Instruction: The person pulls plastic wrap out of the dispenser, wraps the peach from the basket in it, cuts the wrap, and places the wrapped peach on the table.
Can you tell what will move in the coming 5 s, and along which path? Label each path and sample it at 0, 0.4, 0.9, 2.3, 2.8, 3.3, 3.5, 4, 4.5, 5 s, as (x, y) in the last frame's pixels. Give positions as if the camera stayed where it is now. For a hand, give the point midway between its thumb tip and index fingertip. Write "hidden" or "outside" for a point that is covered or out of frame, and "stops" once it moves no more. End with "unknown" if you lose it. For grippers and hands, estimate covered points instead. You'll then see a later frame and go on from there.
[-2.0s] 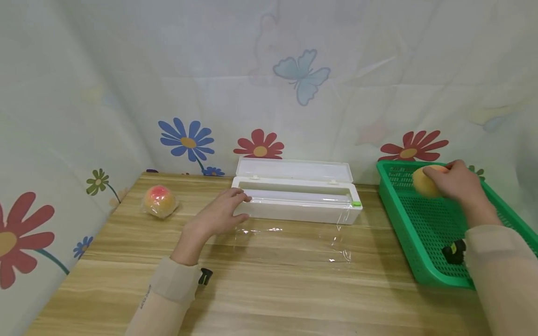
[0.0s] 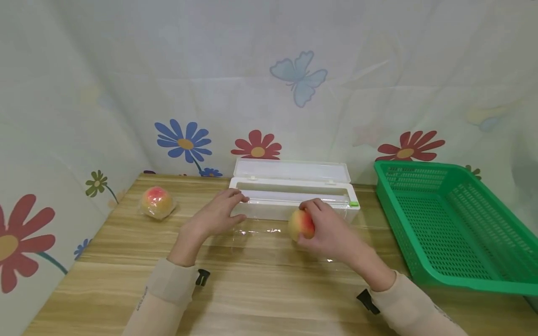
yellow and red peach: (303, 226) (294, 231) (292, 232) (296, 234) (296, 233) (295, 233) (295, 232) (295, 229) (295, 226) (295, 223)
clear plastic wrap sheet: (286, 242) (286, 242) (286, 242) (313, 239) (312, 238) (311, 238) (310, 237) (308, 234) (309, 228) (309, 225)
left hand: (252, 208) (252, 208) (252, 208) (298, 237) (298, 237) (298, 236) (297, 236) (300, 234) (299, 225) (298, 222)
right hand: (304, 221) (294, 226) (295, 226) (323, 260) (319, 258) (322, 253) (319, 249) (313, 240) (317, 235) (320, 228)

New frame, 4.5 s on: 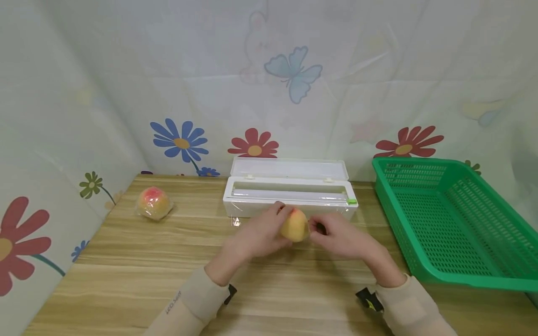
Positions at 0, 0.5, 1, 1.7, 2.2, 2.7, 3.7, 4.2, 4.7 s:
yellow and red peach: (293, 225) (293, 221) (291, 216) (289, 211) (287, 211) (287, 210) (292, 203) (294, 197) (295, 195)
clear plastic wrap sheet: (306, 226) (307, 222) (306, 218) (289, 217) (281, 218) (282, 216) (292, 205) (294, 199) (303, 196)
left hand: (297, 223) (296, 221) (294, 212) (294, 207) (294, 202) (292, 200) (291, 205) (295, 201) (297, 196)
right hand: (315, 234) (319, 227) (307, 250) (301, 222) (295, 216) (296, 211) (299, 203) (305, 199) (342, 201)

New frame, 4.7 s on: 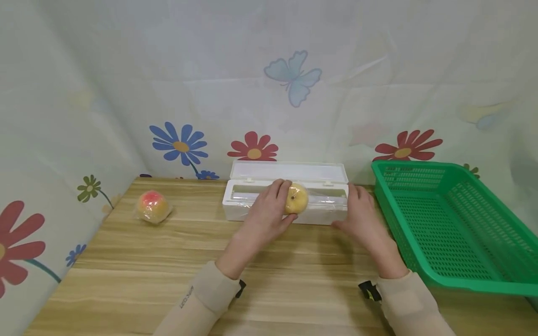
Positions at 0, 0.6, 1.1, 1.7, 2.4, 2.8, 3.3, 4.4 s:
yellow and red peach: (294, 199) (292, 196) (288, 196) (287, 198) (287, 200) (284, 206) (287, 225) (287, 273)
clear plastic wrap sheet: (303, 200) (301, 198) (298, 199) (297, 200) (300, 202) (301, 207) (306, 220) (297, 247)
left hand: (297, 199) (295, 198) (292, 198) (291, 199) (292, 202) (292, 207) (296, 226) (295, 272)

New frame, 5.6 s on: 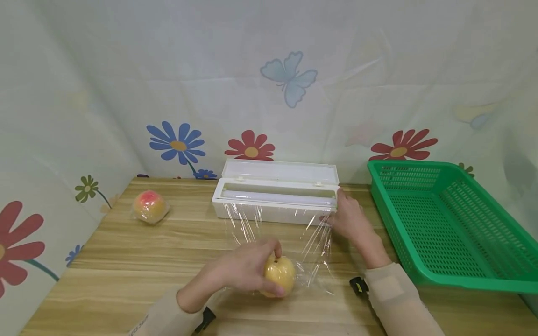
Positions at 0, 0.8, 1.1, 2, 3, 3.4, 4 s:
yellow and red peach: (279, 275) (279, 268) (277, 263) (279, 252) (281, 242) stops
clear plastic wrap sheet: (284, 241) (287, 239) (289, 238) (290, 234) (292, 231) stops
left hand: (286, 272) (285, 260) (288, 253) (287, 250) (287, 241) stops

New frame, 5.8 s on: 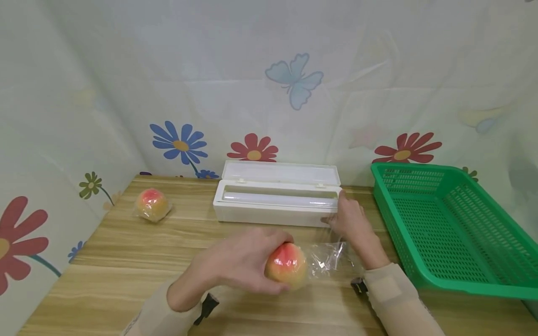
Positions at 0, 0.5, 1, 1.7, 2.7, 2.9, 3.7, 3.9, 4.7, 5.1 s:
yellow and red peach: (286, 266) (288, 289) (286, 302) (285, 301) (284, 300) (284, 298) (282, 288) (281, 286) (280, 269) (281, 265)
clear plastic wrap sheet: (299, 243) (298, 253) (285, 257) (281, 253) (280, 251) (281, 250) (279, 244) (280, 243) (281, 234) (281, 233)
left hand: (293, 263) (296, 285) (292, 300) (290, 301) (287, 297) (287, 296) (286, 280) (285, 277) (282, 259) (283, 263)
right hand: (333, 204) (333, 206) (334, 203) (342, 202) (336, 203) (337, 203) (333, 210) (322, 226) (291, 269) (289, 264)

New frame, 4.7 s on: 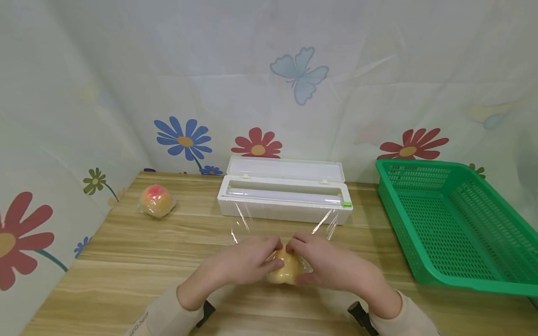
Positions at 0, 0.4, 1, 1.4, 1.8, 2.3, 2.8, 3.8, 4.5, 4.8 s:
clear plastic wrap sheet: (285, 231) (285, 229) (285, 228) (286, 228) (286, 230) (293, 239) (303, 244) stops
left hand: (286, 256) (287, 260) (288, 252) (287, 254) (288, 257) (291, 247) (300, 231) (332, 213) (341, 210) (340, 206)
right hand: (295, 265) (293, 261) (294, 250) (295, 254) (296, 257) (324, 213) (342, 201) stops

